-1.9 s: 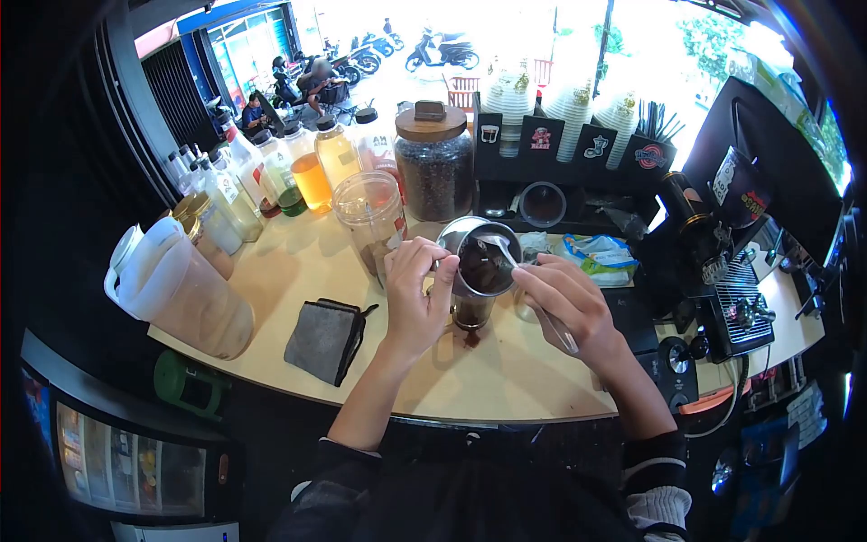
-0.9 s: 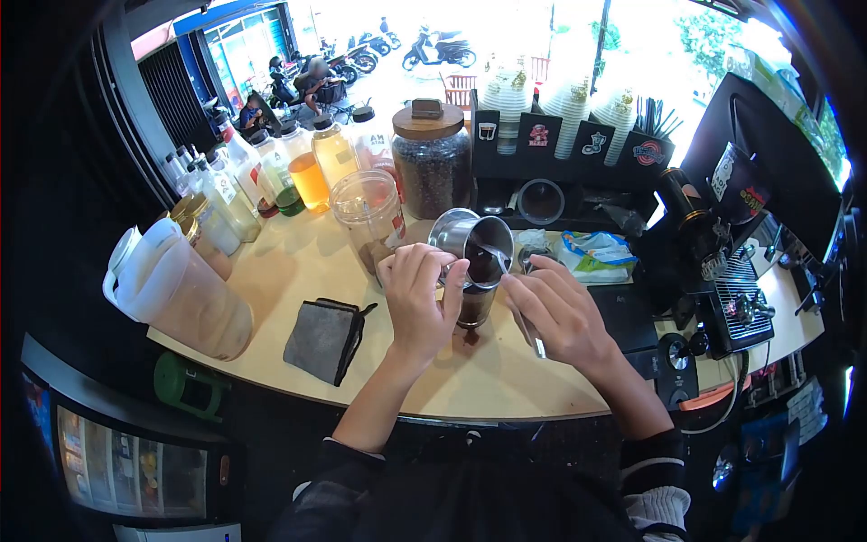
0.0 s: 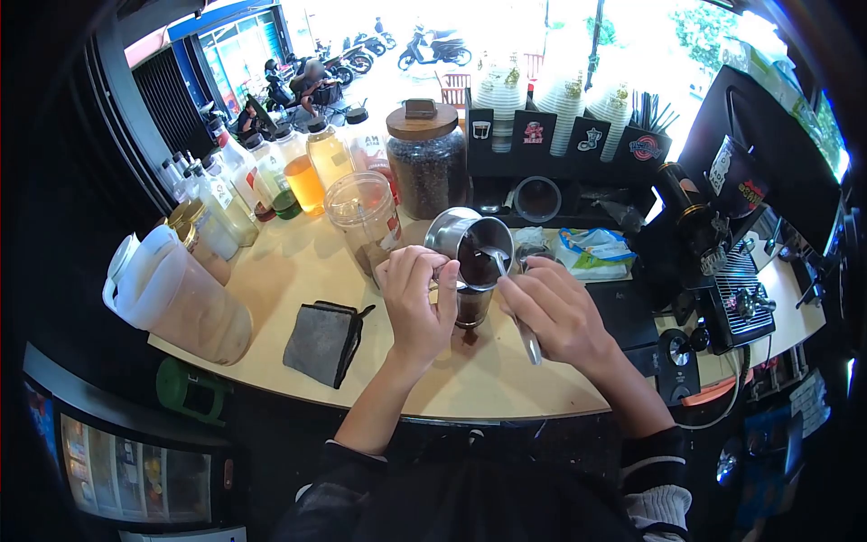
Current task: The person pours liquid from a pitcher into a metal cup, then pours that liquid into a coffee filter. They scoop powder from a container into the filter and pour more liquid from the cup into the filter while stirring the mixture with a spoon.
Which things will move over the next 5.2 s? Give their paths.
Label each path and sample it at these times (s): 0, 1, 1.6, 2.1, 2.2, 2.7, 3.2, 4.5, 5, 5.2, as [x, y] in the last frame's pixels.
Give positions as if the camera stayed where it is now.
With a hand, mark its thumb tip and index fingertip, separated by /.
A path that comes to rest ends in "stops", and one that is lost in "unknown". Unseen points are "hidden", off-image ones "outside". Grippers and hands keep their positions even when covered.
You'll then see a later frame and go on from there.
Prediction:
metal drip coffee filter: [471, 249] [475, 247] [475, 250] [470, 252] [467, 252] [476, 262] [481, 266] [479, 264] [469, 253] [466, 252]
metal spoon: [509, 291] [530, 281] [544, 267] [541, 264] [544, 260] [528, 284] [537, 287] [530, 250] [542, 229] [542, 230]
left hand: [458, 262]/[447, 271] [458, 262]/[447, 270] [451, 268]/[443, 274] [444, 268]/[437, 274] [442, 266]/[436, 272] [442, 257]/[440, 270] [442, 258]/[444, 271] [436, 257]/[439, 268] [431, 254]/[430, 263] [432, 249]/[430, 259]
right hand: [508, 306]/[506, 277] [523, 292]/[525, 271] [537, 270]/[541, 262] [538, 266]/[539, 257] [543, 267]/[543, 253] [525, 303]/[518, 281] [530, 308]/[521, 290] [539, 237]/[518, 259] [554, 216]/[529, 232] [553, 225]/[532, 227]

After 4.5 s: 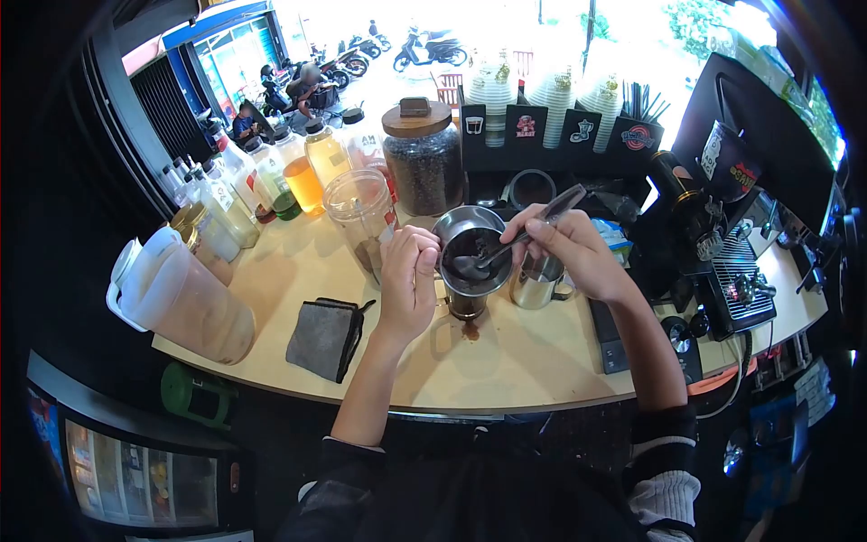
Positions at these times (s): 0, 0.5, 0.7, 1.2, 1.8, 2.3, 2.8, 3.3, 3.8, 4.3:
metal spoon: [522, 234] [533, 214] [532, 215] [527, 228] [514, 228] [480, 239] [448, 226] [419, 222] [422, 223] [426, 219]
steel pitcher with handle: [538, 278] [538, 278] [538, 278] [538, 278] [538, 278] [538, 278] [538, 278] [536, 276] [547, 246] [521, 203]
left hand: [431, 246]/[435, 256] [427, 242]/[427, 253] [428, 238]/[426, 249] [425, 224]/[434, 240] [429, 231]/[435, 239] [467, 249]/[470, 221] [455, 228]/[452, 221] [420, 220]/[411, 213] [425, 218]/[416, 216] [428, 215]/[417, 214]
right hand: [529, 222]/[510, 244] [543, 200]/[520, 217] [543, 209]/[523, 213] [529, 234]/[517, 226] [504, 232]/[497, 220] [470, 251]/[468, 233] [545, 249]/[544, 223] [556, 290]/[562, 295] [579, 227]/[582, 247] [530, 158]/[552, 179]

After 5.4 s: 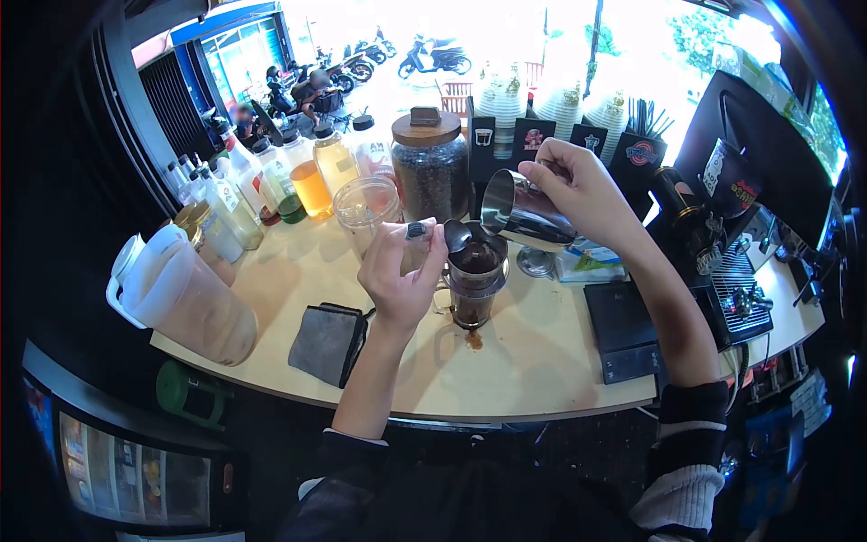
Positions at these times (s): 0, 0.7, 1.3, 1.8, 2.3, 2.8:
metal spoon: [436, 233] [438, 235] [447, 240] [448, 236] [454, 240] [441, 244]
left hand: [437, 229]/[426, 226] [438, 232]/[426, 230] [448, 236]/[441, 236] stops
right hand: [523, 167]/[545, 187] [527, 171]/[550, 190] [506, 177]/[533, 190] [525, 172]/[550, 180] [513, 177]/[544, 192] [547, 178]/[568, 194]

